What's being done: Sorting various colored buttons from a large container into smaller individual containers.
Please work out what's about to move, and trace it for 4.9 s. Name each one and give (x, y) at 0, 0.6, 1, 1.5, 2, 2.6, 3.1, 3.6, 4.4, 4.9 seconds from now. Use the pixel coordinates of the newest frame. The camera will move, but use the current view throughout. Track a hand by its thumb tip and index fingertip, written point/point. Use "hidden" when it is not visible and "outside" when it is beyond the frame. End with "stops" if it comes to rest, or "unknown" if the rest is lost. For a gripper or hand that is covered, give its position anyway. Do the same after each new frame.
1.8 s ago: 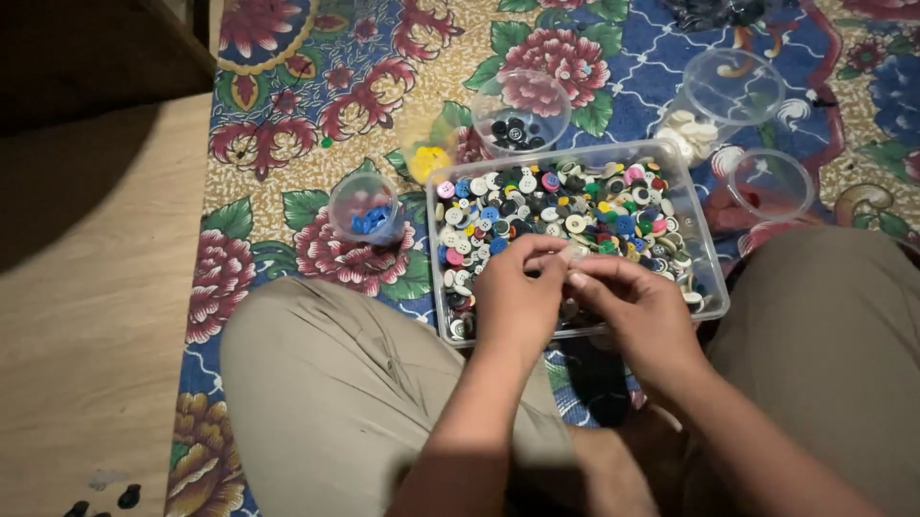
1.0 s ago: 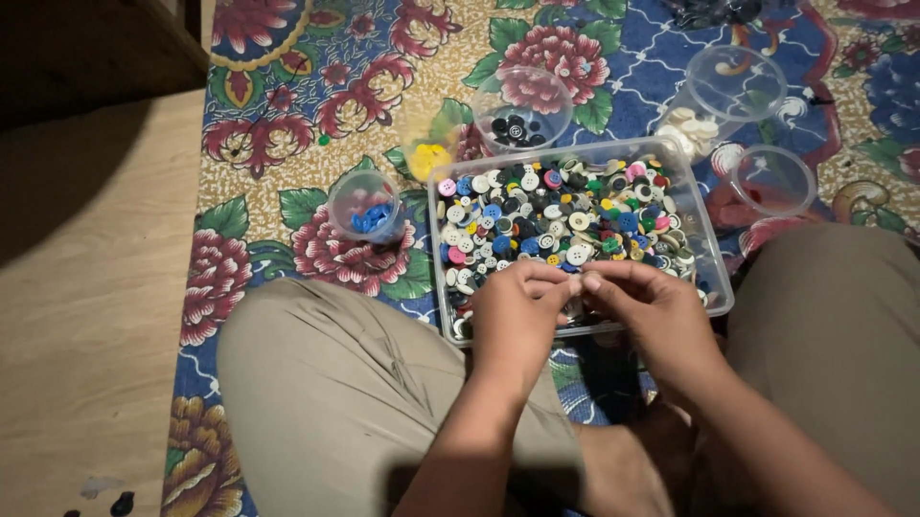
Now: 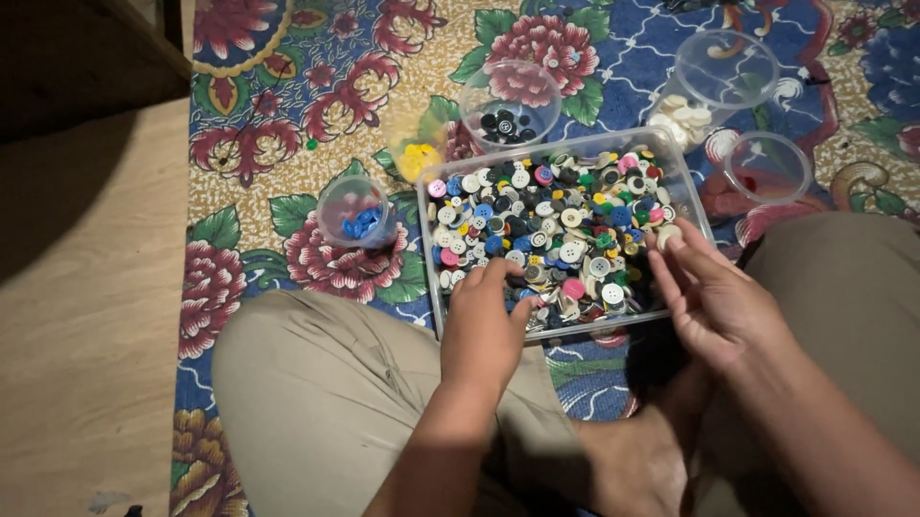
cream button: (668, 237) (728, 77) hidden hidden hidden hidden hidden hidden hidden hidden
beige button: hidden hidden hidden hidden (573, 234) (645, 232) hidden hidden (597, 258) hidden
left hand: (528, 306)/(519, 277) (525, 308)/(517, 281) (515, 300)/(511, 278) (498, 276)/(502, 265) (568, 270)/(563, 247) (538, 244)/(531, 248) (530, 255)/(527, 258) (527, 265)/(528, 266) (569, 259)/(572, 236) (544, 281)/(546, 253)
right hand: (683, 244)/(679, 221) (766, 87)/(740, 94) (629, 237)/(625, 222) (574, 264)/(571, 247) (579, 241)/(578, 227) (662, 222)/(636, 215) (572, 264)/(571, 247) (577, 259)/(577, 248) (614, 237)/(584, 232) (599, 247)/(601, 239)

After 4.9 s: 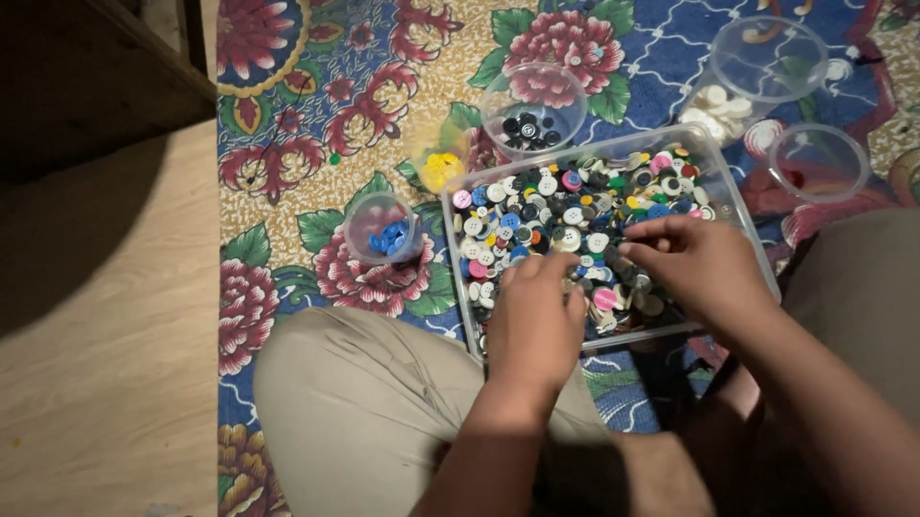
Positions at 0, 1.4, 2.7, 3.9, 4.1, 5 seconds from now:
left hand: (573, 294)/(575, 265) (566, 297)/(589, 266) (560, 269)/(502, 210) (638, 259)/(598, 224) (696, 272)/(636, 219) (519, 287)/(516, 282)
right hand: (631, 255)/(633, 245) outside/(828, 14) (652, 280)/(628, 242) (699, 283)/(655, 237) (712, 282)/(665, 232) (589, 300)/(581, 286)

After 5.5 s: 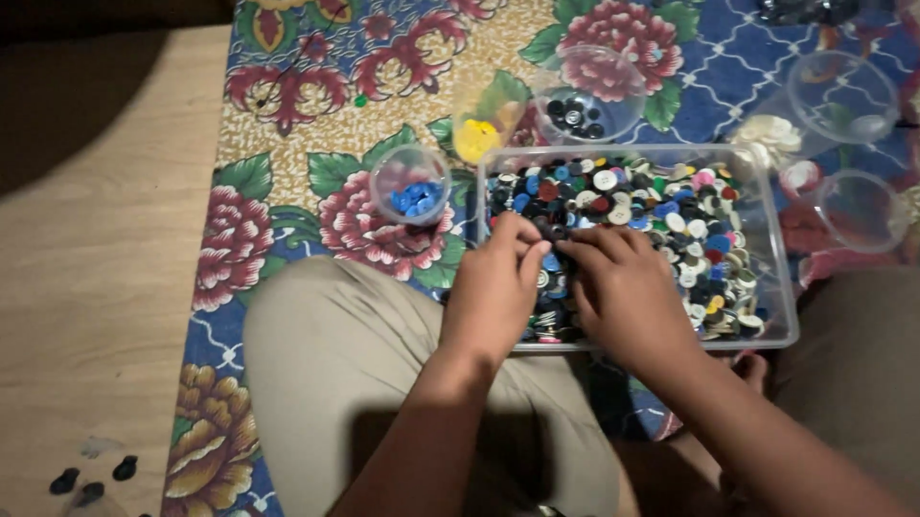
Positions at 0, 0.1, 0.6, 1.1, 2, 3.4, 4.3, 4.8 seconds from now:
dark red button: hidden hidden (544, 204) (578, 189) (623, 227) hidden hidden hidden
blue button: hidden hidden hidden hidden hidden hidden (652, 269) (669, 257)
left hand: (545, 249)/(534, 244) (547, 250)/(538, 245) (561, 263)/(550, 253) (559, 269)/(552, 260) (592, 265)/(587, 219) (599, 330)/(608, 309) (632, 296)/(638, 261) (585, 300)/(585, 285)
right hand: (580, 283)/(564, 255) (589, 288)/(570, 256) (551, 214)/(547, 191) (578, 196)/(580, 182) (650, 238)/(634, 223) (747, 200)/(738, 196) (656, 291)/(658, 258) (673, 269)/(675, 253)

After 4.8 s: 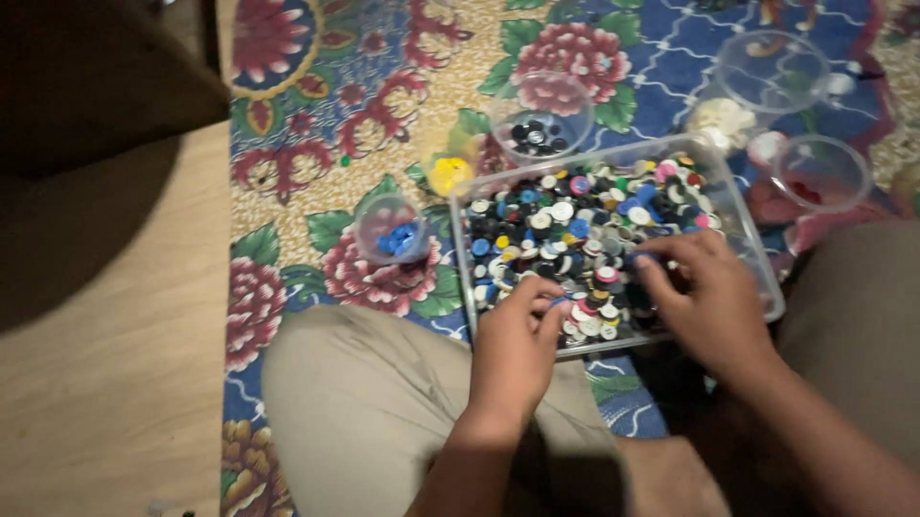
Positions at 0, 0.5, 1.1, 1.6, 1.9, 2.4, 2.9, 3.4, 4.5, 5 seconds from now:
blue button: (559, 302) (400, 242) hidden hidden hidden hidden hidden hidden hidden hidden
blue button: (643, 258) (643, 251) (625, 255) (508, 289) (458, 260) (387, 239) hidden hidden hidden hidden
yellow button: hidden hidden hidden hidden hidden (570, 252) (563, 249) (489, 268) (529, 272) hidden
left hand: (562, 313)/(560, 299) (411, 256)/(398, 252) (408, 256)/(392, 219) (509, 311)/(519, 278) (459, 272)/(475, 263) (398, 242)/(408, 273) (412, 239)/(394, 240) (477, 285)/(489, 273) (523, 286)/(527, 282) (440, 165)/(447, 163)
right hand: (647, 269)/(649, 254) (659, 261)/(655, 251) (640, 266)/(638, 251) (516, 296)/(517, 278) (568, 259)/(566, 243) (577, 267)/(577, 252) (571, 263)/(570, 247) (534, 272)/(528, 256) (666, 265)/(659, 247) (660, 271)/(649, 253)

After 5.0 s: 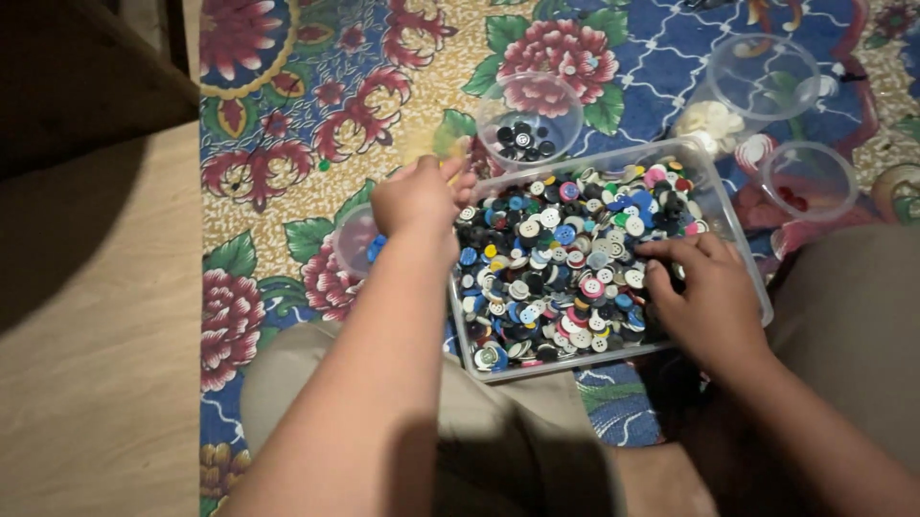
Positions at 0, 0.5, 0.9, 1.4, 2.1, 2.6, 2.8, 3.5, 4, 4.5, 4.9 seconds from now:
yellow button: hidden hidden hidden hidden (682, 267) (681, 251) (597, 259) (524, 293) (524, 291) (526, 292) (523, 301)
yellow button: hidden hidden hidden hidden (525, 234) (525, 234) (525, 234) (525, 234) (550, 225) (526, 293) hidden
left hand: (430, 164)/(437, 161) (556, 331)/(566, 290) (535, 294)/(531, 262) (572, 317)/(577, 272) (546, 344)/(559, 314) (542, 337)/(549, 309) (550, 324)/(548, 299) (522, 305)/(523, 297) (521, 305)/(522, 296) (521, 304)/(523, 293) (526, 313)/(521, 290)
right hand: (655, 272)/(644, 253) (640, 275)/(639, 242) (651, 230)/(640, 210) (663, 270)/(608, 251) (664, 292)/(663, 278) (694, 250)/(663, 232) (620, 268)/(606, 224) (534, 257)/(533, 230) (573, 255)/(563, 232) (544, 304)/(531, 269) (534, 261)/(529, 242)

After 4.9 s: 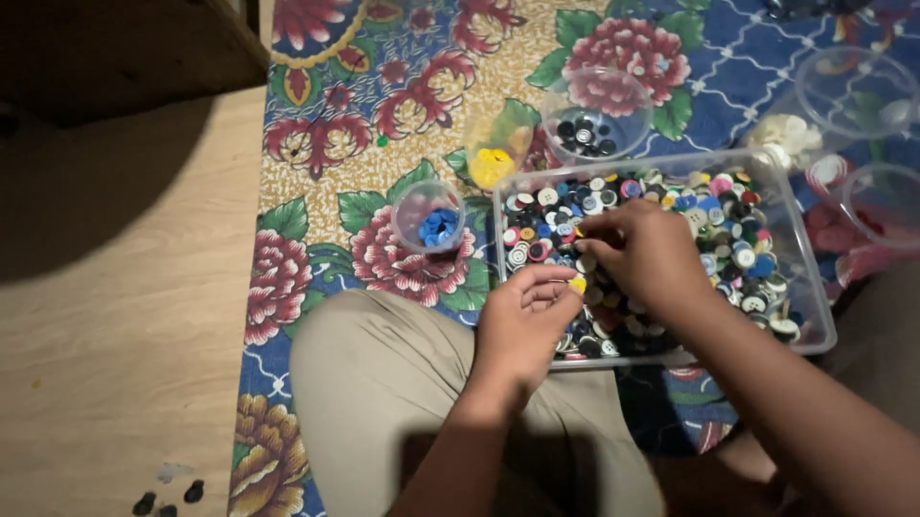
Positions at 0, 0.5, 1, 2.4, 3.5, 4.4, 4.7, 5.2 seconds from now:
white button: hidden hidden hidden hidden hidden (647, 252) (623, 277) (643, 278)
left hand: (580, 298)/(576, 275) (581, 287)/(581, 270) (583, 285)/(583, 272) (588, 281)/(596, 277) (563, 297)/(566, 257) (536, 261)/(537, 265) (538, 271)/(537, 262) (543, 281)/(560, 269)
right hand: (590, 249)/(586, 230) (599, 245)/(596, 236) (600, 286)/(593, 278) (733, 292)/(699, 265) (678, 277)/(651, 265) (662, 257)/(641, 234) (599, 291)/(598, 273) (612, 288)/(612, 277)

